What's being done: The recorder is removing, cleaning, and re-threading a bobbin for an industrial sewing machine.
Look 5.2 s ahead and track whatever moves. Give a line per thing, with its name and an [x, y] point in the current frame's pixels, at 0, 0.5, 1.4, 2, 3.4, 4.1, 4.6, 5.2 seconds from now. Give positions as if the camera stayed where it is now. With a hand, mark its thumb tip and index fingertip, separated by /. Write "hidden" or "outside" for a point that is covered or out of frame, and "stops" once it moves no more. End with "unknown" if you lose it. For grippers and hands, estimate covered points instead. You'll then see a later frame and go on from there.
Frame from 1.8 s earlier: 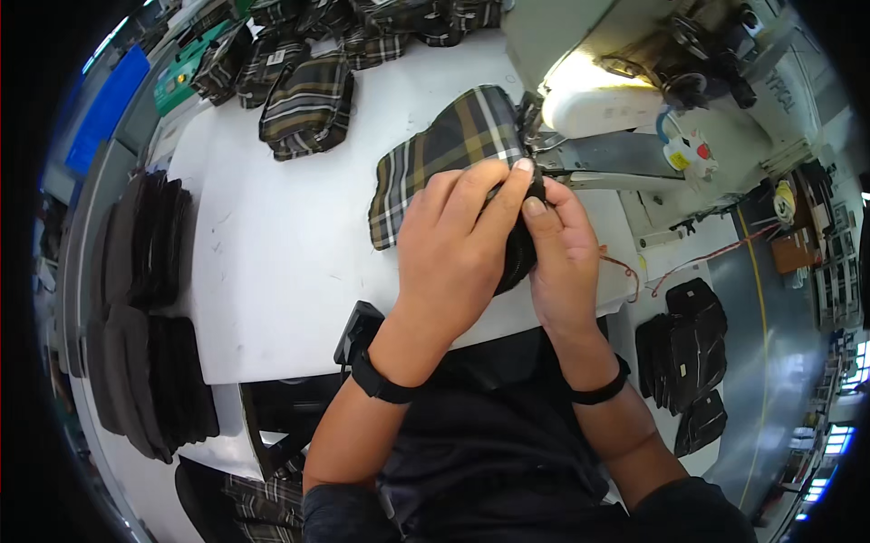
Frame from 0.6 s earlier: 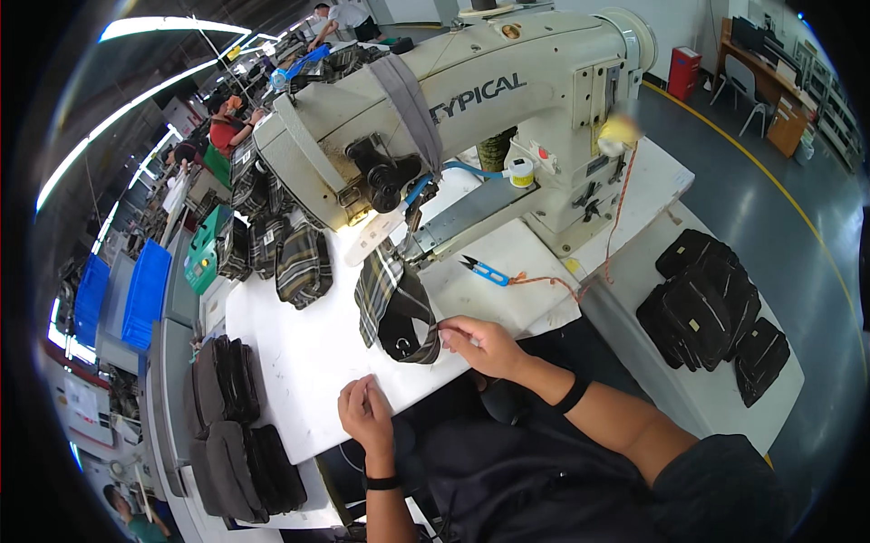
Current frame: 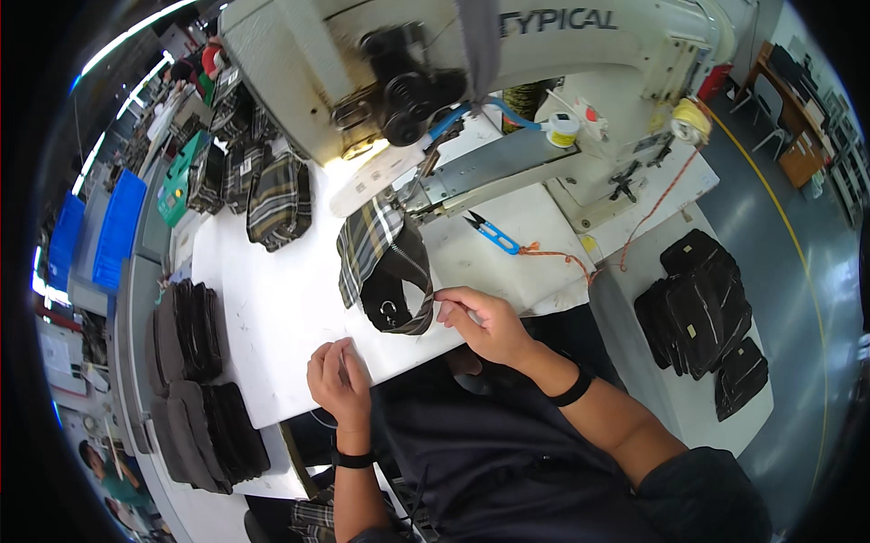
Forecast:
plaid fabric pouch: [385, 265] [385, 265] [385, 265] [385, 265] [364, 308] [359, 310] [358, 312] [253, 356]
blue thread snips: [493, 233] [493, 233] [493, 233] [493, 233] [489, 220] [462, 246] [479, 242] [497, 238]
sewing machine handwheel: [716, 27] [715, 19] [713, 9] [720, 40] hidden hidden hidden hidden
left hand: [346, 352]/[344, 344] [346, 354]/[344, 343] [345, 353]/[343, 344] [341, 355]/[339, 345] [317, 318]/[326, 289] [331, 326]/[342, 297] [332, 327]/[338, 297] [209, 363]/[208, 343]
right hand: [449, 311]/[437, 299] [455, 303]/[445, 297] outside outside/[703, 8] [504, 231]/[499, 213] [464, 250]/[457, 238] [361, 281]/[371, 296] [486, 244]/[493, 229]

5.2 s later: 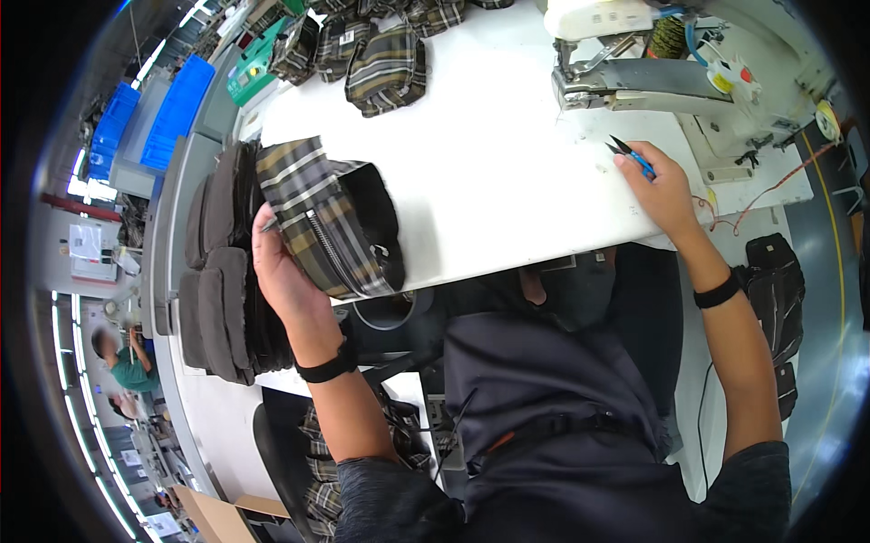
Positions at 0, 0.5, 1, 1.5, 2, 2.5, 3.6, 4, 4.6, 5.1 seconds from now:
plaid fabric pouch: [330, 220] [329, 242] [343, 269] [376, 252] [311, 174] [368, 154] stops
curved metal bobbin cover: hidden hidden hidden hidden hidden hidden [534, 101] [532, 152] hidden hidden
left hand: [273, 220]/[279, 195] [242, 265]/[249, 271] [228, 307]/[248, 280] [294, 256]/[295, 278] [254, 205]/[276, 192] [601, 113]/[562, 97] [555, 124]/[516, 111] [535, 177]/[533, 127] [566, 116]/[563, 90] [557, 107]/[554, 86]

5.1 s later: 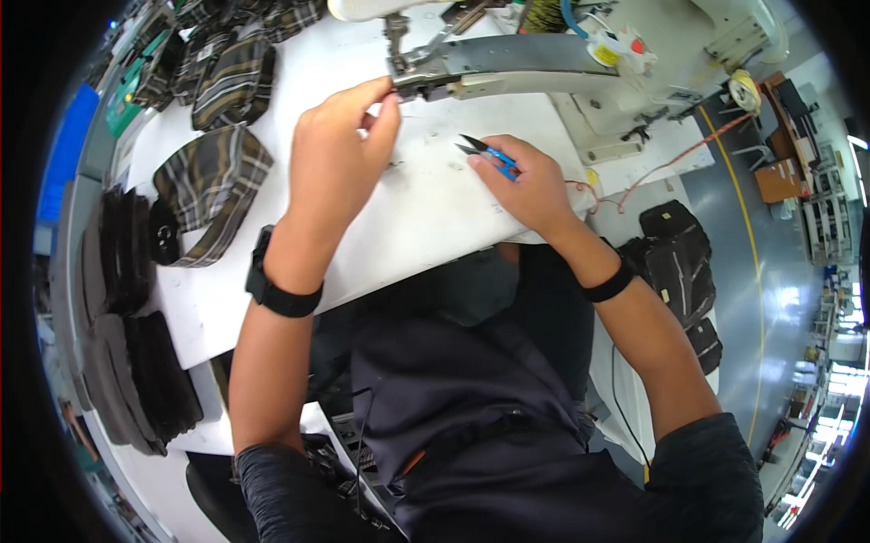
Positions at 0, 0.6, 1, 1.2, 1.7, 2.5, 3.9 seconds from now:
round metal bobbin case with bobbin: hidden hidden hidden [400, 87] [398, 89] [357, 125] [329, 320]
left hand: [395, 104]/[392, 79] [399, 101]/[400, 86] [402, 101]/[402, 96] [398, 99]/[399, 94] [397, 100]/[393, 83] [343, 136]/[337, 131] [326, 325]/[332, 298]
right hand: [478, 163]/[486, 149] [483, 161]/[491, 147] [484, 162]/[491, 148] [483, 162]/[490, 148] [482, 163]/[491, 146] [478, 160]/[489, 141] [347, 280]/[343, 286]

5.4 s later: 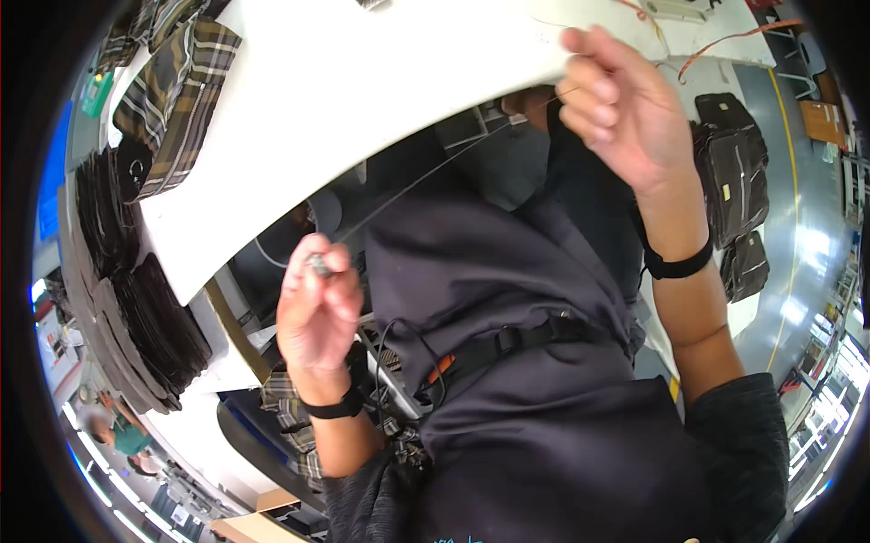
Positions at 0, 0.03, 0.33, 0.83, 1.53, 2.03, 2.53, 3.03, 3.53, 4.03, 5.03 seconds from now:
blue thread snips: outside outside outside outside outside outside outside outside outside outside [438, 112]
round metal bobbin case with bobbin: [319, 265] [306, 263] [287, 210] [298, 138] [349, 130] [368, 136] [379, 144] [359, 147] [324, 140] [340, 121] [328, 97]
left hand: [305, 277]/[315, 240] [286, 276]/[294, 240] [266, 224]/[272, 189] [269, 153]/[296, 102] [320, 139]/[357, 106] [340, 142]/[372, 111] [351, 146]/[375, 120] [327, 148]/[360, 118] [292, 149]/[323, 108] [332, 127]/[333, 100] [394, 90]/[416, 103]
right hand: [609, 35]/[564, 47] [633, 32]/[591, 38] [690, 58]/[677, 52] [434, 77]/[418, 49] [377, 125]/[366, 115] [391, 117]/[381, 120] [404, 138]/[397, 142] [392, 127]/[380, 137] outside outside [442, 114]/[447, 128]

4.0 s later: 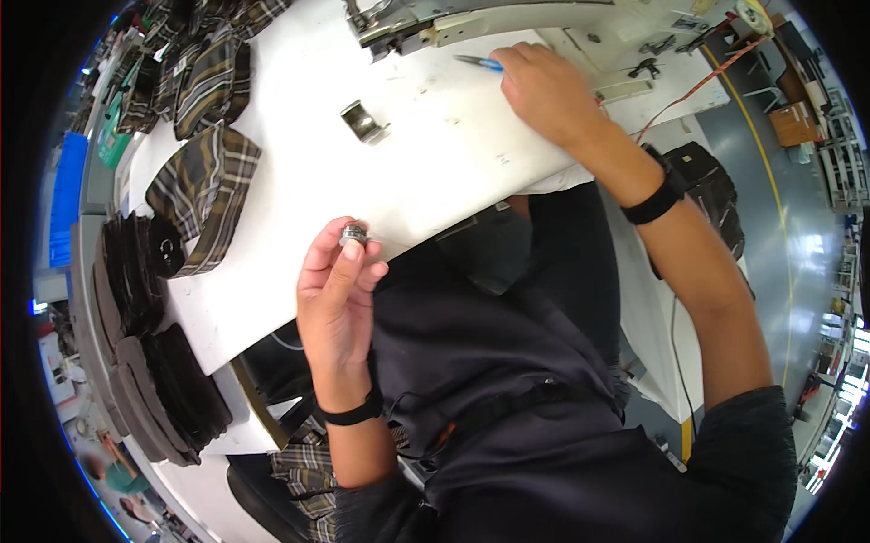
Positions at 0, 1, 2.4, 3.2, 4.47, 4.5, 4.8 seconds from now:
blue thread snips: [489, 64] [429, 234] [549, 228] [463, 231] [439, 238] stops
round metal bobbin case with bobbin: [355, 236] [346, 222] [346, 222] [357, 236] [403, 243] stops
left hand: [350, 243]/[348, 217] [395, 218]/[413, 225] [449, 293]/[458, 298] [356, 241]/[342, 204] [388, 253]/[392, 222] [385, 252]/[391, 221] [381, 255]/[392, 222]
right hand: [509, 74]/[500, 60] [432, 236]/[437, 244] [586, 156]/[554, 163] [470, 235]/[455, 232] [456, 250]/[461, 244] [456, 251]/[460, 245] [444, 246]/[441, 234]

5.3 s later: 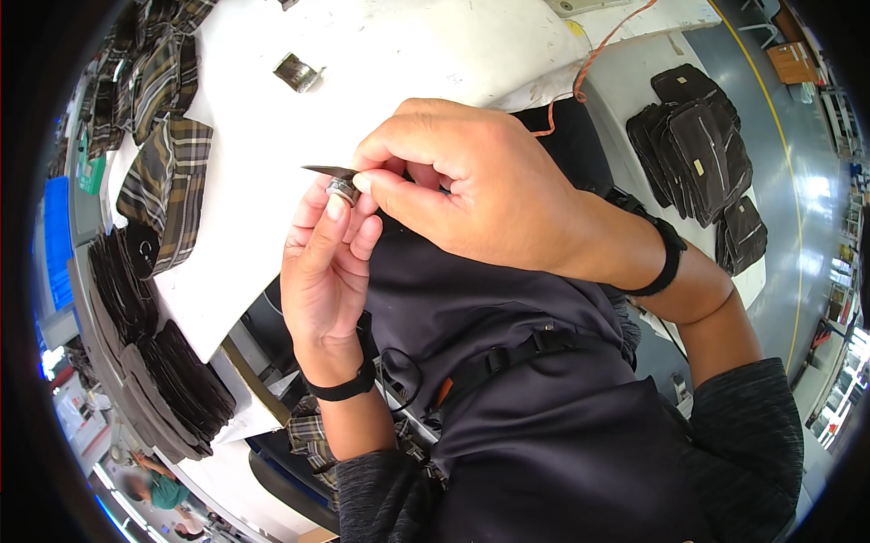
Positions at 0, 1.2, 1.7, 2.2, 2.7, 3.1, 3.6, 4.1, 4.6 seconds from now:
blue thread snips: [357, 174] [398, 182] [359, 164] [402, 211] [385, 209] [313, 152] [318, 149] [339, 151] [387, 203]
round metal bobbin case with bobbin: [343, 191] [345, 190] [340, 176] [326, 165] [307, 165] [305, 167] [311, 165] [325, 163] [326, 159]
left hand: [329, 207]/[333, 170] [331, 206]/[334, 174] [328, 189]/[327, 166] [320, 173]/[314, 153] [292, 182]/[301, 157] [292, 184]/[300, 158] [296, 183]/[305, 156] [314, 175]/[314, 154] [319, 169]/[312, 149]
right hand: [385, 187]/[389, 180] [381, 188]/[388, 176] [374, 172]/[366, 158] [360, 157]/[373, 174] [334, 151]/[332, 150] [330, 158]/[325, 141] [338, 157]/[336, 143] [357, 158]/[348, 145] [356, 158]/[356, 162]

